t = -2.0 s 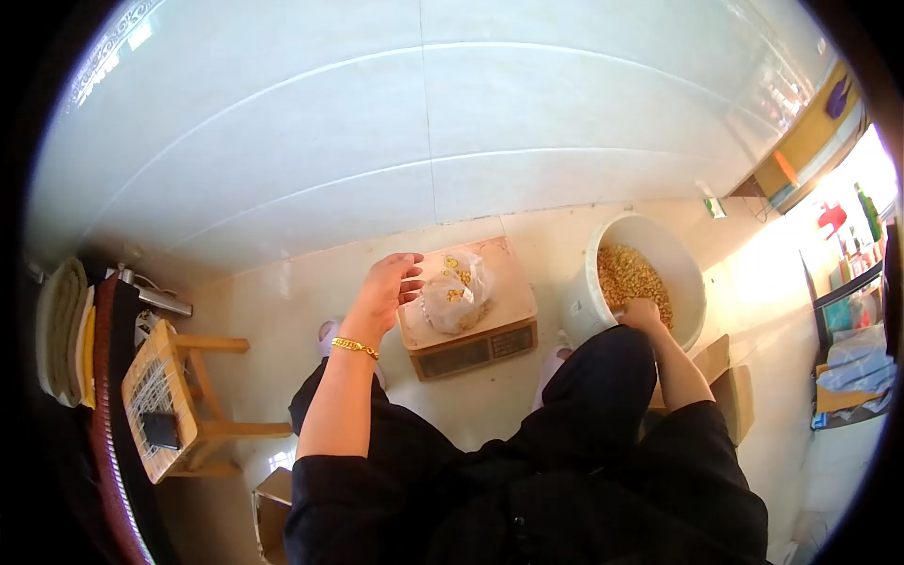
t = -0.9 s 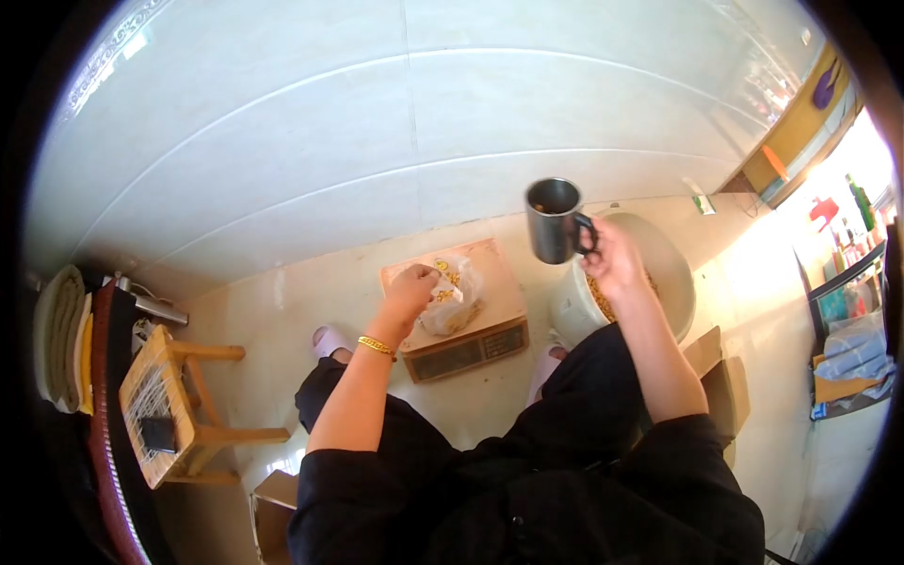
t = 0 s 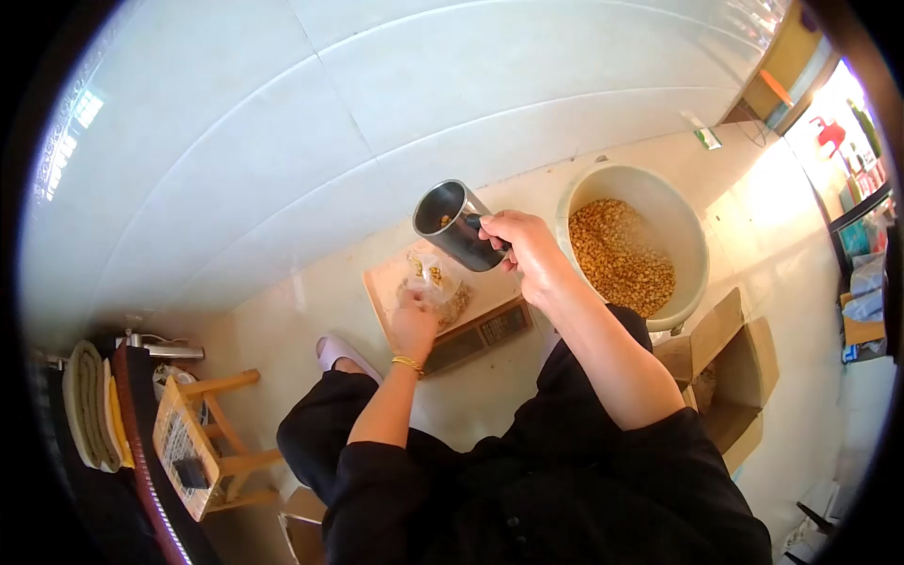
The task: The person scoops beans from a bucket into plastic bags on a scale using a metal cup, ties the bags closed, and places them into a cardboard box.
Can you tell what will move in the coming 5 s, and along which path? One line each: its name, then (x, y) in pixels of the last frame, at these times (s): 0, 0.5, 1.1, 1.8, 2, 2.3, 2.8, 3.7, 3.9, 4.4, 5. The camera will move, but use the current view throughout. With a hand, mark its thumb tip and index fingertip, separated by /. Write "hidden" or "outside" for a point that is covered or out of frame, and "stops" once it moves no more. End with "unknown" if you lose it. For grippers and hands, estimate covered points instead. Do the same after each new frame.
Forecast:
metal cup with black handle: (458, 226) (441, 234) (439, 228) (448, 233) (443, 227) (429, 239) (431, 238) (435, 258) (436, 265) (430, 282) (423, 278)
clear plastic bag of beans with yellow print: (435, 290) (418, 296) (421, 295) (434, 304) (436, 301) (422, 295) (421, 303) (434, 306) (419, 312) (380, 318) (378, 324)
left hand: (429, 305)/(415, 293) (364, 317)/(350, 313) (479, 318)/(467, 284) (420, 331)/(419, 322) (482, 316)/(484, 295) (461, 310)/(445, 286) (461, 313)/(448, 291) (396, 298)/(396, 301) (402, 295)/(403, 298) (392, 295)/(399, 300) (390, 304)/(398, 305)
right hand: (485, 220)/(488, 236) (470, 225)/(473, 241) (464, 223)/(464, 237) (469, 232)/(470, 245) (466, 223)/(466, 233) (456, 232)/(456, 242) (451, 233)/(451, 242) (437, 271)/(448, 263) (432, 280)/(442, 272) (432, 295)/(442, 288) (430, 308)/(437, 298)

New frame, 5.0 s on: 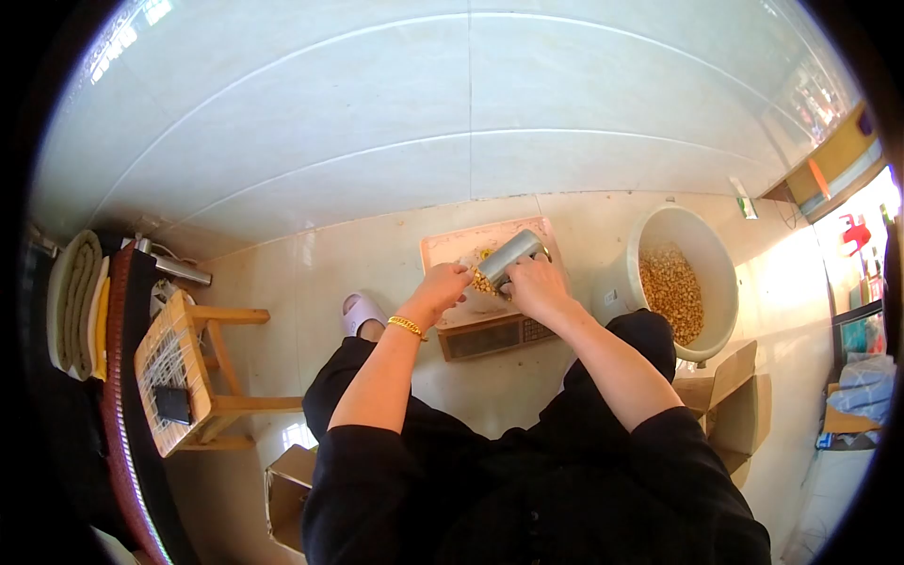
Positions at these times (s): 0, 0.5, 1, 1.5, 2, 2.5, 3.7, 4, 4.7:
metal cup with black handle: (508, 258) (506, 262) (513, 257) (511, 259) (515, 261) (519, 263) (645, 301) (667, 309) (667, 309)
clear plastic bag of beans with yellow print: (483, 287) (481, 289) (482, 288) (482, 291) (481, 292) (489, 290) (502, 286) (494, 279) (501, 278)
left hand: (473, 274)/(475, 279) (473, 271)/(474, 274) (472, 274)/(472, 274) (473, 275)/(476, 271) (475, 273)/(475, 275) (469, 272)/(467, 276) (481, 281)/(479, 286) (490, 284)/(486, 288) (489, 307)/(477, 301)

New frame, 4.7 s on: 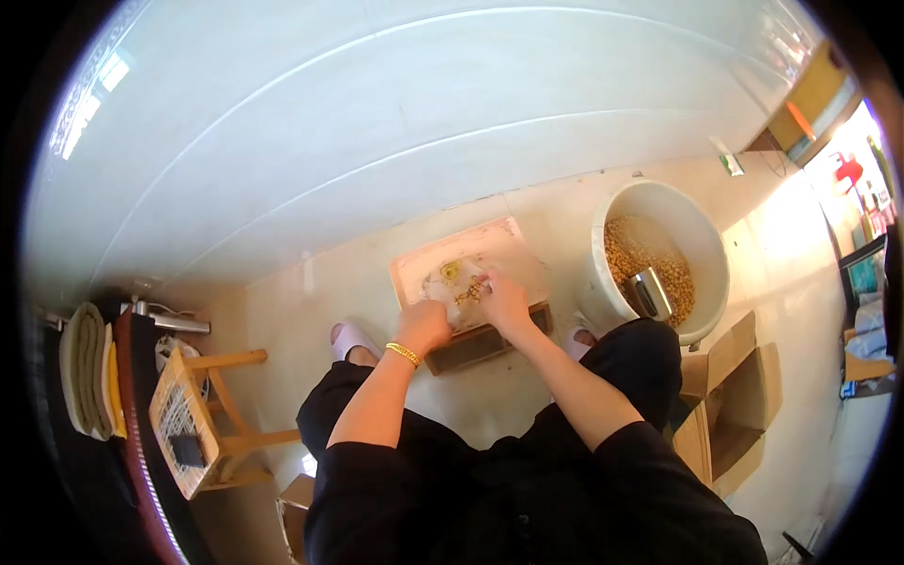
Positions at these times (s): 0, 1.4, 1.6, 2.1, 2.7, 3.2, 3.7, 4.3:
left hand: (453, 323)/(442, 318) (454, 290)/(462, 280) (454, 293)/(458, 292) (455, 300)/(455, 278) (459, 292)/(465, 299) (444, 285)/(451, 289) (423, 303)/(427, 300) (444, 270)/(447, 276)
right hand: (482, 293)/(483, 280) (461, 291)/(462, 299) (459, 292)/(461, 302) (467, 284)/(466, 292) (466, 295)/(468, 287) (463, 290)/(461, 282) (503, 295)/(507, 298) (464, 281)/(461, 285)

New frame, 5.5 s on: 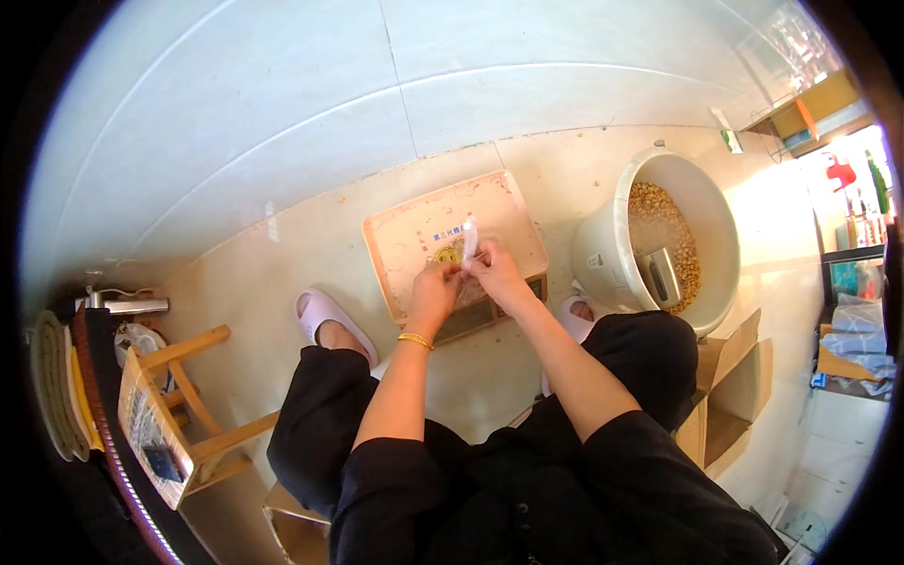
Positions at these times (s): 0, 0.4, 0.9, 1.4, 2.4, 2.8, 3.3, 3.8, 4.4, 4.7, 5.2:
clear plastic bag of beans with yellow print: (458, 263) (459, 259) (467, 265) (464, 268) (461, 270) (451, 282) (581, 302) (824, 499) (719, 435) stops
left hand: (464, 276)/(457, 268) (467, 267)/(464, 266) (464, 276)/(463, 270) (459, 275)/(460, 269) (432, 269)/(430, 264) (424, 270)/(419, 258) (584, 474)/(586, 453) (556, 544)/(569, 523) (566, 527)/(570, 506) (564, 525)/(572, 503) (524, 516)/(530, 495)
right hand: (466, 258)/(467, 260) (477, 272)/(470, 258) (481, 268)/(479, 267) (479, 271)/(478, 267) (485, 275)/(483, 260) (472, 289)/(466, 273) (584, 239)/(595, 210) (841, 376)/(847, 364) (708, 393)/(712, 393) (695, 404)/(702, 400) (649, 502)/(631, 488)

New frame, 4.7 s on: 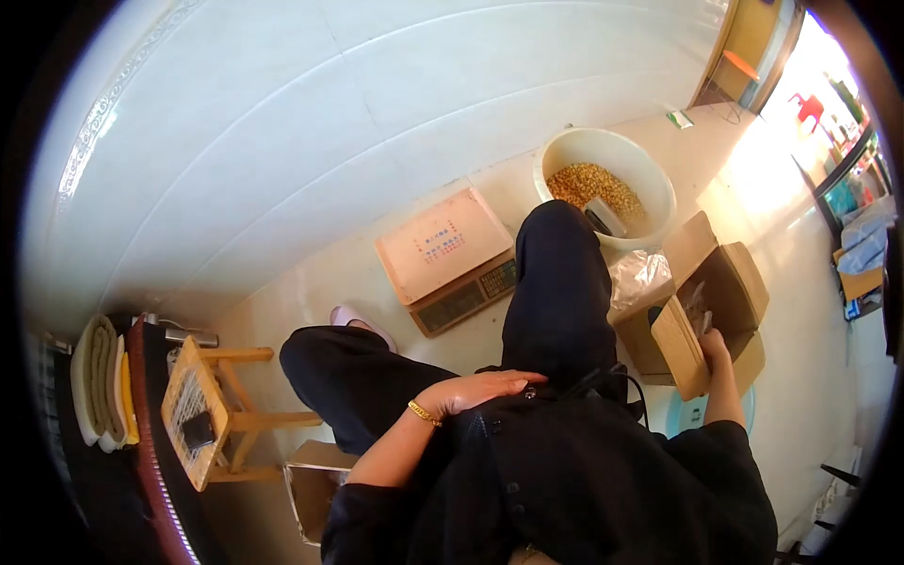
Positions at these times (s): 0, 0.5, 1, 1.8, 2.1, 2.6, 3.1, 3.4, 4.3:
left hand: (526, 382)/(543, 380) (493, 387)/(506, 384) (484, 400)/(493, 392) (476, 402)/(484, 390) (476, 401)/(483, 386) (482, 394)/(494, 389) unknown
right hand: (696, 336)/(705, 334) (587, 324)/(565, 315) (514, 390)/(498, 386) (497, 397)/(490, 396) (498, 400)/(493, 397) (553, 417)/(524, 395) (553, 421)/(536, 396) unknown

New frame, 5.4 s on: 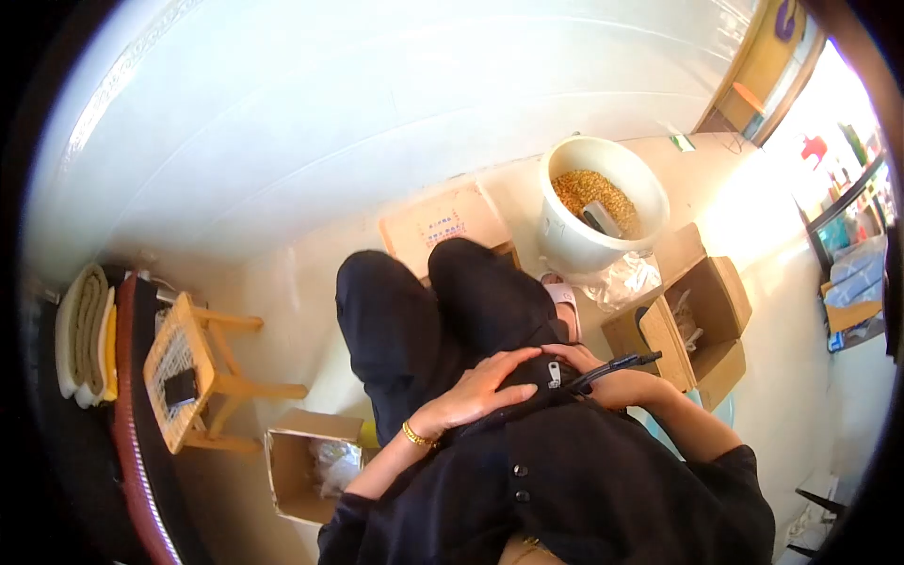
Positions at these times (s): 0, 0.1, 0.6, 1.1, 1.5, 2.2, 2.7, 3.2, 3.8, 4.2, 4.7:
left hand: (531, 393)/(535, 355) (519, 386)/(519, 346) (511, 400)/(506, 358) (497, 391)/(489, 348) (497, 392)/(492, 350) (500, 396)/(479, 339) unknown
right hand: (566, 400)/(547, 346) (558, 396)/(531, 351) (572, 334)/(544, 326) (508, 377)/(499, 370) (508, 378)/(500, 370) (490, 360)/(483, 362) (490, 369)/(486, 365) unknown

